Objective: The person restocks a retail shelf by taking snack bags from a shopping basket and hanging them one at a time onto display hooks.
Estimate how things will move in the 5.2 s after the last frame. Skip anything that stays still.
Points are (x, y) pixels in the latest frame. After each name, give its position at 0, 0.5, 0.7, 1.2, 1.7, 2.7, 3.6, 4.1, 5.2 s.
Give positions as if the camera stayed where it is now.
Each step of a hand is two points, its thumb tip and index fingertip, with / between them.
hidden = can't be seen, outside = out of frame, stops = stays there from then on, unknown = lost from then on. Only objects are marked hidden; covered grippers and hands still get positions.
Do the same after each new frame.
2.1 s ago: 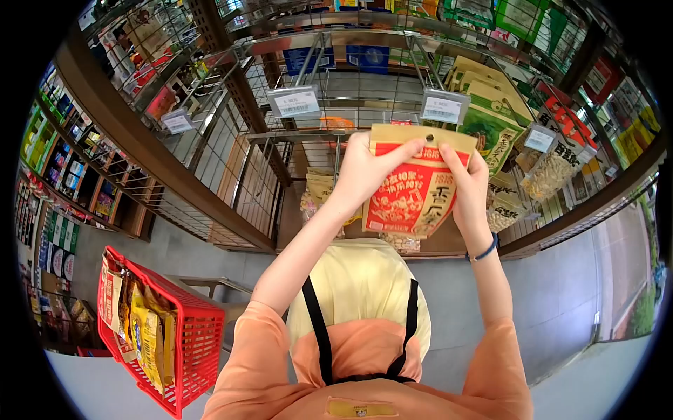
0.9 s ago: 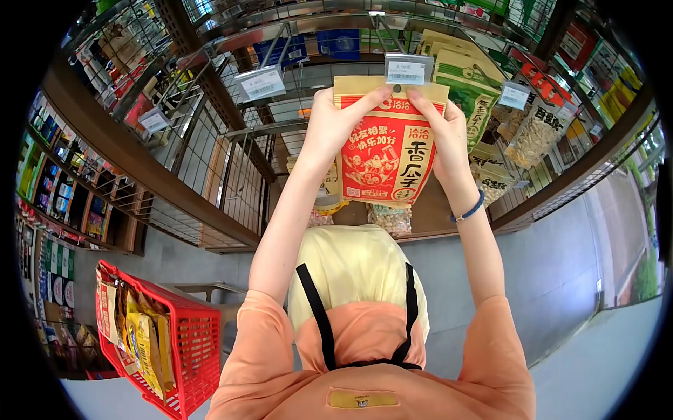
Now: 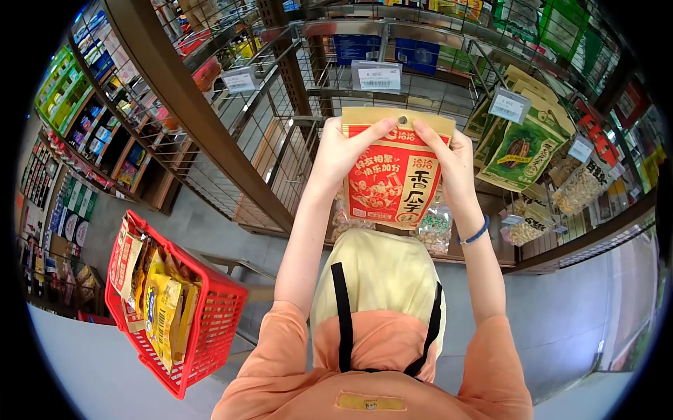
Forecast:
red and tan sunflower seed bag: (394, 169) (470, 172) (480, 158) (482, 149) (479, 147) (462, 101) (460, 94) (464, 96) (454, 98)
left hand: (391, 126)/(389, 123) (483, 130)/(478, 125) (492, 123)/(487, 113) (489, 104)/(484, 102) (489, 101)/(484, 101) (468, 64)/(461, 65) (445, 85)/(435, 79) (448, 90)/(438, 89) outside
right hand: (423, 129)/(415, 125) (505, 136)/(500, 131) (513, 127)/(509, 121) (515, 116)/(510, 112) (515, 110)/(508, 107) (483, 68)/(482, 70) (471, 113)/(474, 106) (475, 117)/(489, 112) (477, 381)/(467, 373)

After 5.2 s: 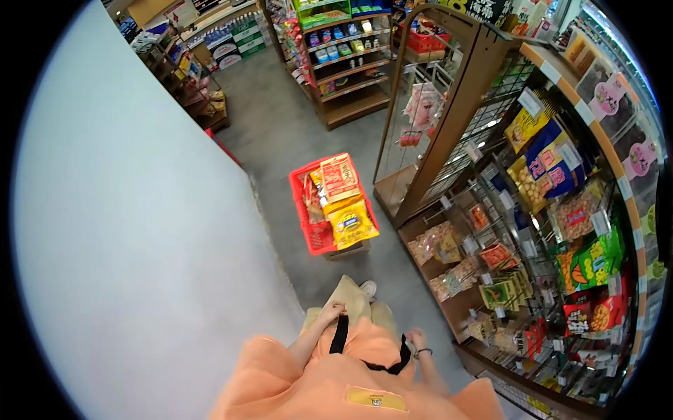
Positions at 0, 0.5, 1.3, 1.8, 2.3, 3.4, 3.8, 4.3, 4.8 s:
red and tan sunflower seed bag: (339, 178) (339, 178) (339, 178) (337, 174) (339, 179) (327, 202) (336, 238) (391, 300) (428, 348)
left hand: (343, 307)/(344, 305) (309, 300)/(311, 300) (314, 239)/(317, 239) (320, 176)/(318, 176) (323, 169)/(322, 176) (309, 184)/(315, 187) (323, 214)/(326, 220) (387, 278)/(386, 283) (443, 333)/(442, 329)
right hand: (412, 331)/(411, 328) (393, 314)/(391, 315) (389, 261)/(389, 256) (357, 173)/(358, 170) (348, 166)/(353, 167) (343, 188)/(346, 188) (360, 232)/(360, 230) (421, 301)/(417, 302) (456, 354)/(451, 352)

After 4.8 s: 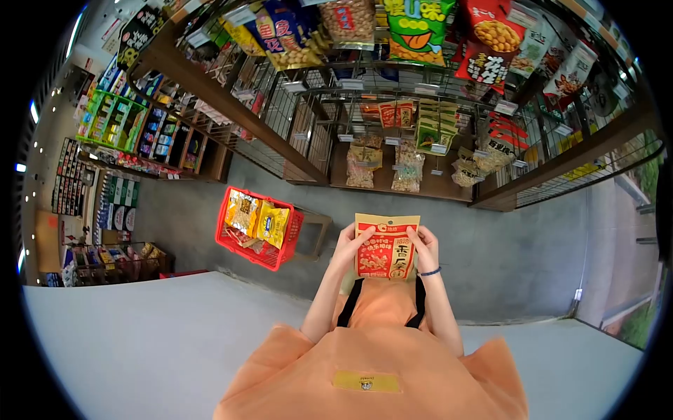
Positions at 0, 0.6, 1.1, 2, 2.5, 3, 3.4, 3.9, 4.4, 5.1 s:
red and tan sunflower seed bag: (385, 247) (374, 225) (358, 213) (389, 177) (391, 153) (389, 154) (389, 150) (392, 144) (393, 127) (394, 121)
left hand: (369, 225)/(371, 221) (362, 212)/(366, 210) (348, 198)/(353, 201) (386, 167)/(388, 168) (389, 145)/(389, 142) (386, 142)/(387, 139) (386, 138)/(387, 135) (389, 131)/(389, 126) (391, 114)/(391, 110) (392, 110)/(392, 106)
right hand: (409, 227)/(406, 229) (396, 210)/(396, 210) (377, 202)/(377, 198) (399, 171)/(398, 170) (400, 146)/(400, 143) (399, 143)/(399, 140) (399, 139)/(399, 136) (401, 133)/(401, 131) (401, 117)/(402, 113) (402, 111)/(405, 108)

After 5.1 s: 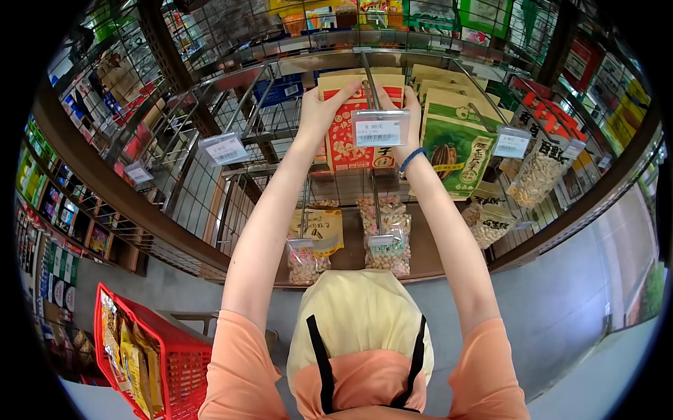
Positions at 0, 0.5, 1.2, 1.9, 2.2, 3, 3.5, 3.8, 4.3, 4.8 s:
left hand: (355, 86)/(353, 88) (341, 132)/(338, 128) (343, 204)/(328, 183) (333, 341)/(327, 350) (326, 335)/(328, 337) unknown
right hand: (380, 88)/(384, 88) (374, 136)/(382, 137) (376, 193)/(398, 177) (386, 336)/(384, 343) (359, 363)/(363, 368) outside outside outside unknown

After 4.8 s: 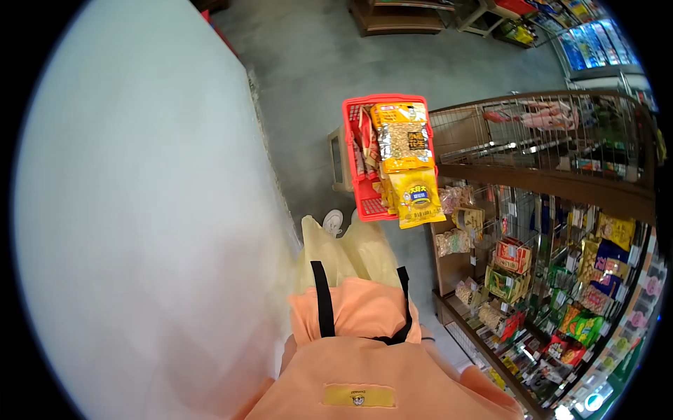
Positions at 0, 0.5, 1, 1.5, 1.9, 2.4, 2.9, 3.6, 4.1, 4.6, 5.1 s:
red and tan sunflower seed bag: (365, 141) (365, 141) (365, 141) (365, 141) (365, 141) (365, 141) (365, 141) (368, 140) (366, 143) (430, 255) (458, 332)
left hand: (296, 348)/(296, 345) (321, 354)/(318, 349) (358, 348)/(352, 342) (349, 365)/(343, 358) (335, 361)/(329, 352) (371, 229)/(366, 219) (367, 136)/(361, 126) (368, 120)/(358, 118) (363, 133)/(357, 139) (439, 249)/(430, 251) (475, 332)/(471, 328)
right hand: (412, 340)/(417, 338) (427, 359)/(426, 355) (442, 356)/(440, 353) (449, 366)/(445, 365) (442, 335)/(437, 333) (426, 233)/(421, 228) (377, 183)/(377, 175) (370, 163)/(380, 151) (381, 170)/(381, 168) (458, 266)/(459, 255) (474, 337)/(473, 335)

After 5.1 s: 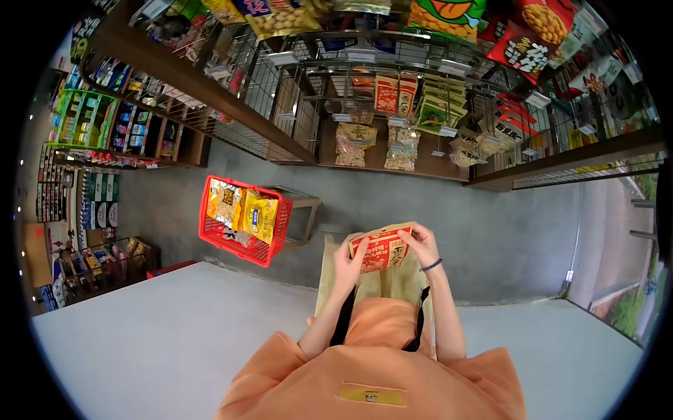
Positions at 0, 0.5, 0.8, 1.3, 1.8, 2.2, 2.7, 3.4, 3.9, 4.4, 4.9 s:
red and tan sunflower seed bag: (382, 249) (384, 204) (388, 167) (392, 133) (392, 125) (392, 118) (392, 100) (391, 97) (394, 94) (399, 99) (401, 98)
left hand: (365, 240)/(365, 239) (377, 188)/(377, 189) (382, 153)/(382, 153) (386, 125)/(386, 120) (388, 117)/(387, 112) (388, 108)/(387, 105) (392, 96)/(391, 92) (386, 91)/(386, 88) (384, 121)/(373, 107) (379, 124)/(374, 115) (355, 226)/(354, 221)
right hand: (399, 232)/(397, 232) (402, 189)/(401, 185) (401, 155)/(400, 152) (404, 129)/(405, 124) (405, 121)/(406, 115) (406, 112)/(406, 108) (406, 90)/(407, 86) (401, 107)/(406, 102) (399, 127)/(408, 118) (403, 131)/(404, 128) (423, 178)/(421, 173)

